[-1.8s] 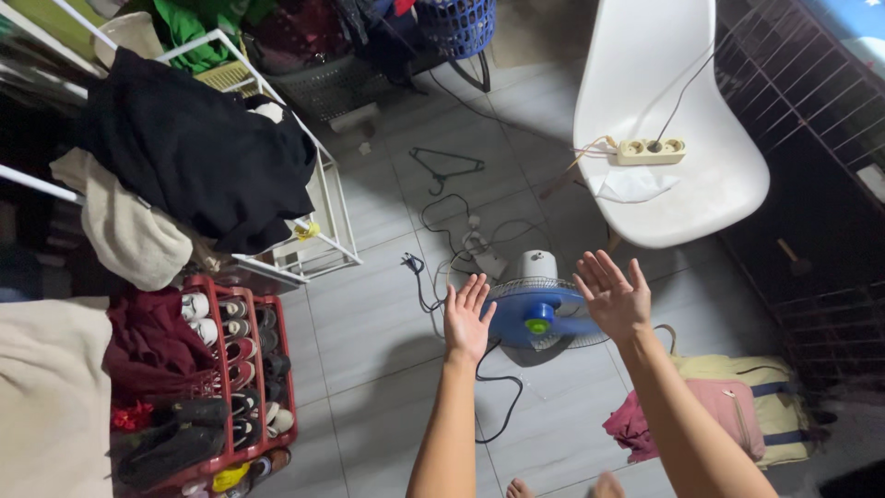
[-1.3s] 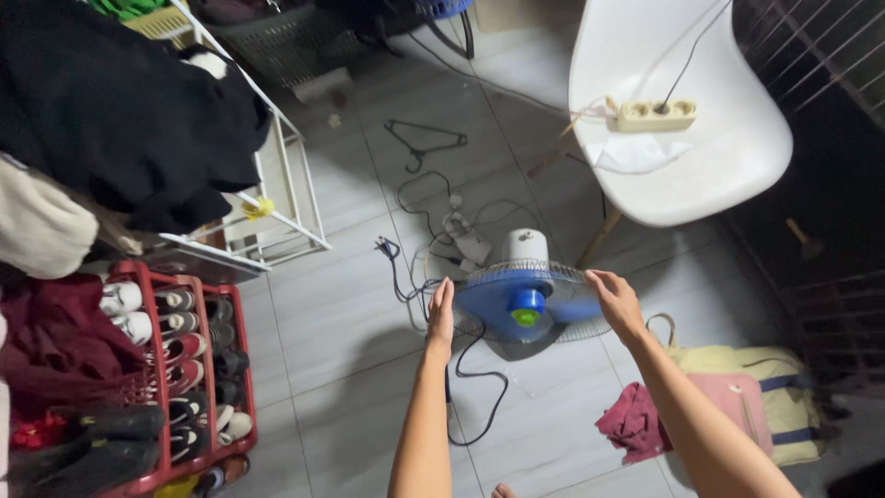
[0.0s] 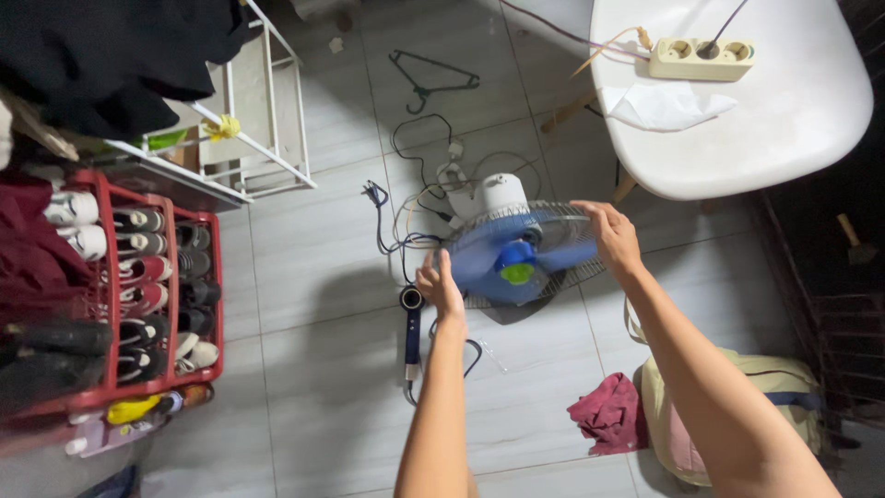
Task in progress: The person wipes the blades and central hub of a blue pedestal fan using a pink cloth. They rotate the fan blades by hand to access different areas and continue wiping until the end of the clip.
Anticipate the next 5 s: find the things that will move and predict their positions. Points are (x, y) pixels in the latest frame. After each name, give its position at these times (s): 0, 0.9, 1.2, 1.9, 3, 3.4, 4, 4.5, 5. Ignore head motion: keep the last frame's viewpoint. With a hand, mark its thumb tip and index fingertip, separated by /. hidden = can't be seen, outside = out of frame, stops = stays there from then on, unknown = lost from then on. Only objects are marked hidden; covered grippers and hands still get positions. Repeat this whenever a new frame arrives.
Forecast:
blue-bladed pedestal fan: (517, 263) (495, 206) (495, 206) (495, 206) (495, 206) (495, 206) (495, 206) (500, 220) (506, 222)
pink cloth: (608, 412) (608, 412) (608, 412) (608, 412) (552, 458) (586, 439) (532, 457) (489, 406) (527, 435)
left hand: (443, 255)/(428, 254) (479, 282)/(443, 268) (491, 293)/(452, 273) (526, 279)/(533, 279) (532, 292)/(519, 267) (521, 275)/(520, 269) (472, 280)/(462, 271) (458, 268)/(451, 263) (447, 245)/(439, 232)
right hand: (592, 207)/(577, 205) (633, 217)/(634, 196) (615, 260)/(628, 226) (585, 251)/(549, 220) (558, 292)/(551, 280) (605, 285)/(602, 274) (558, 288)/(560, 278) (531, 263)/(534, 252) (578, 290)/(560, 266)

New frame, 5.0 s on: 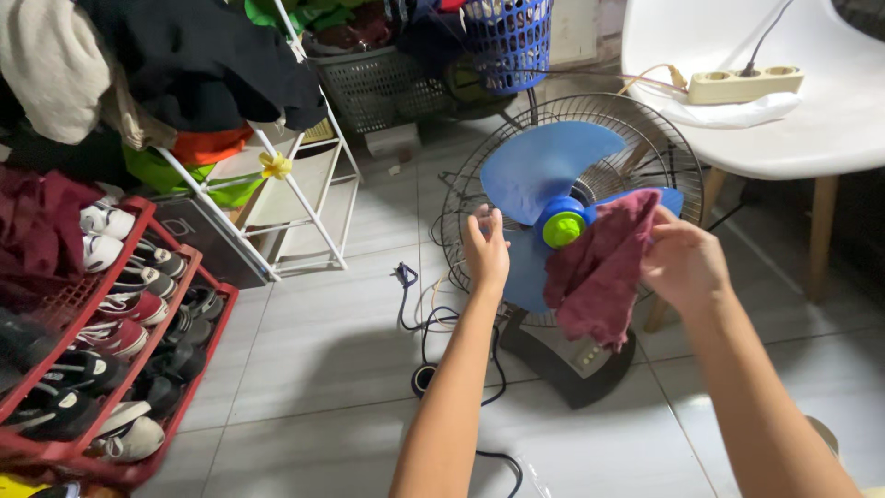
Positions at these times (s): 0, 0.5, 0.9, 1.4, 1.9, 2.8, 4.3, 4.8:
pink cloth: (603, 267) (713, 244) (645, 247) (601, 249) (604, 248) (639, 250) (646, 264) (647, 278)
left hand: (497, 211)/(490, 209) (588, 228)/(540, 208) (573, 237)/(573, 198) (570, 232)/(566, 196) (571, 237)/(563, 198) (572, 237)/(572, 194) (586, 236)/(573, 192) (588, 233)/(564, 193)
right hand: (658, 228)/(630, 202) (733, 210)/(742, 188) (636, 222)/(631, 202) (582, 215)/(573, 185) (598, 195)/(589, 178) (650, 199)/(652, 180) (600, 213)/(596, 199) (600, 227)/(596, 208)

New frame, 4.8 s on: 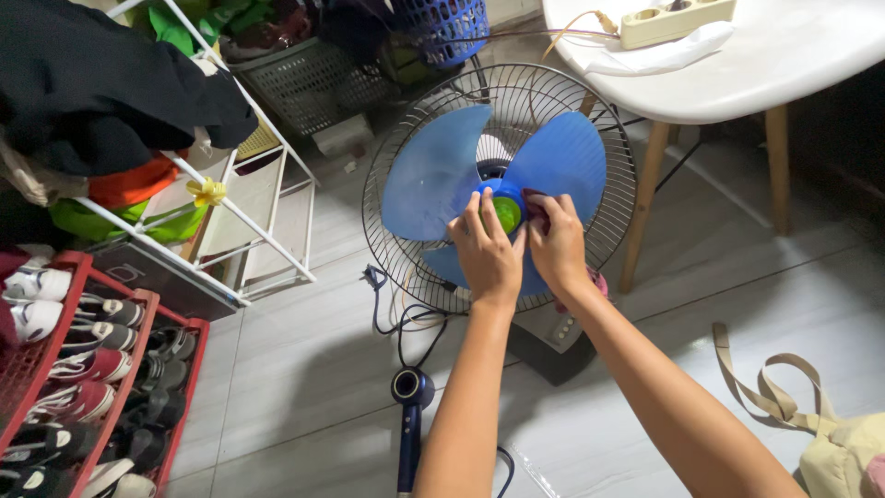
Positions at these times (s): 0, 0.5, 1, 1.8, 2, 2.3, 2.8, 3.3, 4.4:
pink cloth: (581, 277) (565, 266) (657, 154) (513, 238) (536, 232) (503, 241) (502, 238) (495, 232) (489, 246)
left hand: (523, 226)/(485, 188) (522, 224)/(472, 198) (458, 186)/(448, 187) (468, 186)/(465, 179) (463, 187)/(461, 173) (465, 187)/(463, 179) (462, 195)/(459, 189) (459, 199)/(457, 196) (457, 195)/(452, 189)
right hand: (537, 216)/(529, 196) (564, 203)/(556, 192) (691, 126)/(712, 92) (498, 147)/(480, 116) (481, 183)/(455, 159) (476, 165)/(447, 122) (465, 179)/(441, 139) (446, 155)/(438, 138) (469, 159)/(450, 133)

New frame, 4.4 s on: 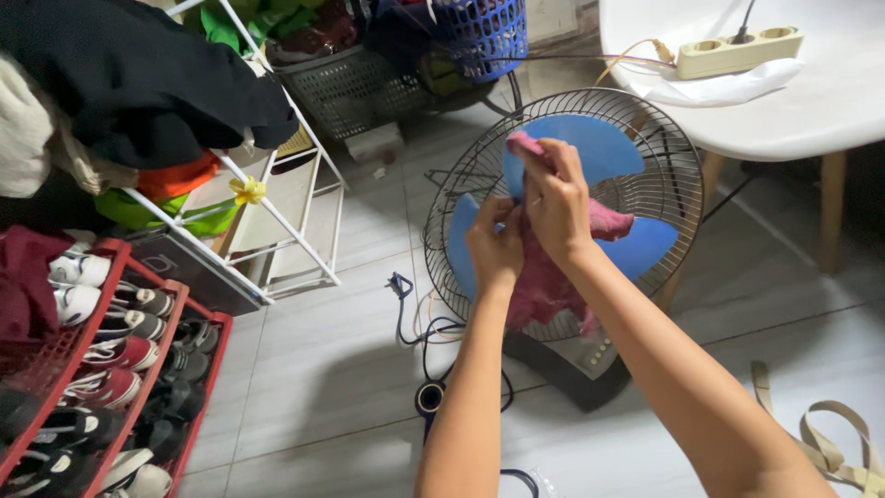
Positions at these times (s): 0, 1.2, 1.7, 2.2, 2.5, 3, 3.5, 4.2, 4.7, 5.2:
pink cloth: (550, 263) (591, 220) (586, 219) (554, 252) (587, 217) (563, 254) (563, 323) (566, 298) (546, 286) (557, 252)
left hand: (515, 209)/(510, 203) (503, 227)/(497, 210) (501, 233)/(498, 215) (505, 233)/(503, 228) (502, 237)/(500, 224) (513, 226)/(507, 229) (556, 295)/(542, 281) (478, 238)/(481, 231) (484, 200)/(488, 193) (506, 196)/(515, 189)
right hand: (535, 175)/(521, 148) (517, 211)/(495, 187) (511, 217)/(498, 203) (567, 167)/(559, 152) (508, 226)/(483, 198) (581, 173)/(580, 153) (588, 265)/(579, 233) (549, 226)/(564, 200) (533, 261)/(517, 231) (557, 182)/(556, 166)

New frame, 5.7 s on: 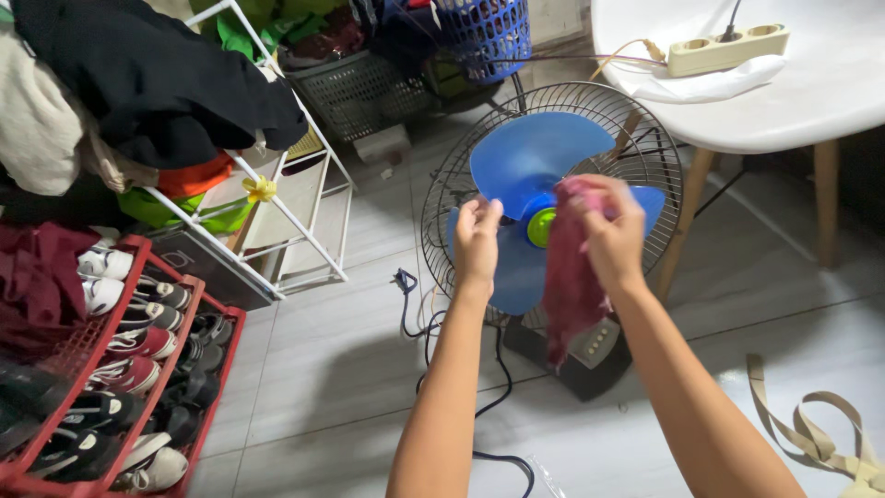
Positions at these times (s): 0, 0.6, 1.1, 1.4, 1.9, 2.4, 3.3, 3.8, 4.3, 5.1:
blue-bladed pedestal fan: (546, 223) (551, 213) (541, 228) (532, 230) (529, 220) (530, 222) (521, 221) (514, 222) (522, 223) (511, 227)
pink cloth: (571, 270) (529, 271) (580, 275) (582, 204) (587, 212) (583, 225) (516, 235) (503, 246) (511, 231) (494, 228)
left hand: (494, 203)/(491, 196) (497, 207)/(495, 209) (500, 202)/(493, 200) (498, 205)/(501, 204) (493, 204)/(502, 200) (495, 202)/(500, 199) (489, 210)/(490, 198) (485, 217)/(485, 196) (490, 209)/(491, 206) (483, 217)/(485, 201)
right hand: (584, 205)/(581, 185) (522, 211)/(528, 203) (570, 213)/(566, 195) (532, 217)/(507, 207) (541, 225)/(510, 215) (562, 210)/(526, 194) (497, 191)/(464, 175) (486, 198)/(449, 177) (511, 176)/(485, 147) (502, 176)/(474, 150)

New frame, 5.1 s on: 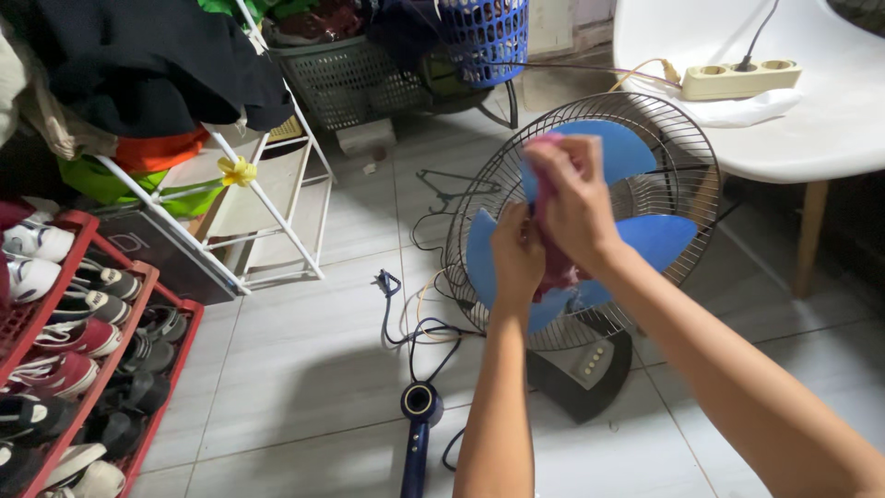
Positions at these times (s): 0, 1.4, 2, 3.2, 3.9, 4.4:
blue-bladed pedestal fan: (574, 235) (587, 229) (581, 228) (581, 225) (586, 233) (594, 234)
pink cloth: (552, 235) (559, 249) (541, 243) (538, 244) (518, 347) (514, 331)
left hand: (531, 222)/(535, 205) (520, 234)/(508, 223) (503, 224)/(494, 222) (505, 231)/(500, 232) (494, 261)/(468, 257) (490, 267)/(496, 290)
right hand: (563, 180)/(542, 148) (560, 235)/(532, 204) (558, 184)/(546, 151) (550, 175)/(537, 133) (532, 312)/(525, 303) (519, 286)/(497, 289)

